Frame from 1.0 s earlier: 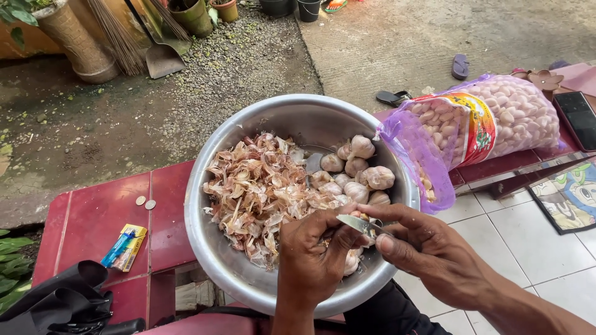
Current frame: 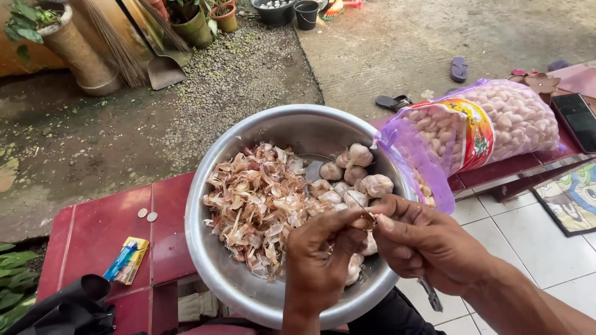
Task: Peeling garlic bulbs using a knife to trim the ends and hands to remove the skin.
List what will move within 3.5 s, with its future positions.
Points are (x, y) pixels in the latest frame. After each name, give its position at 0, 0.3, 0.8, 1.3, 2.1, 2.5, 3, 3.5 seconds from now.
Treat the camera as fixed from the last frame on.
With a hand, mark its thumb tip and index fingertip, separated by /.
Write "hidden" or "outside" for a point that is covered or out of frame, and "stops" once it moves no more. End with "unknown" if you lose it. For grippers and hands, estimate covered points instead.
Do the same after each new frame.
small metal knife: (399, 249) (388, 248) (388, 221) (383, 214) (406, 219) (409, 219) (398, 221) (412, 221)
garlic clove: (365, 221) (356, 220) (346, 221) (351, 228) (363, 227) (368, 224) (355, 230) (366, 224)
left hand: (361, 229)/(363, 213) (356, 234)/(353, 212) (347, 231)/(342, 215) (330, 231)/(344, 235) (340, 217)/(344, 224) (335, 223)/(344, 215) (343, 220)/(350, 231) (347, 223)/(356, 233)
right hand: (382, 225)/(375, 220) (374, 220)/(371, 215) (351, 226)/(344, 213) (360, 227)/(344, 213) (372, 232)/(366, 212) (373, 232)/(370, 211) (365, 231)/(359, 220) (373, 225)/(369, 219)

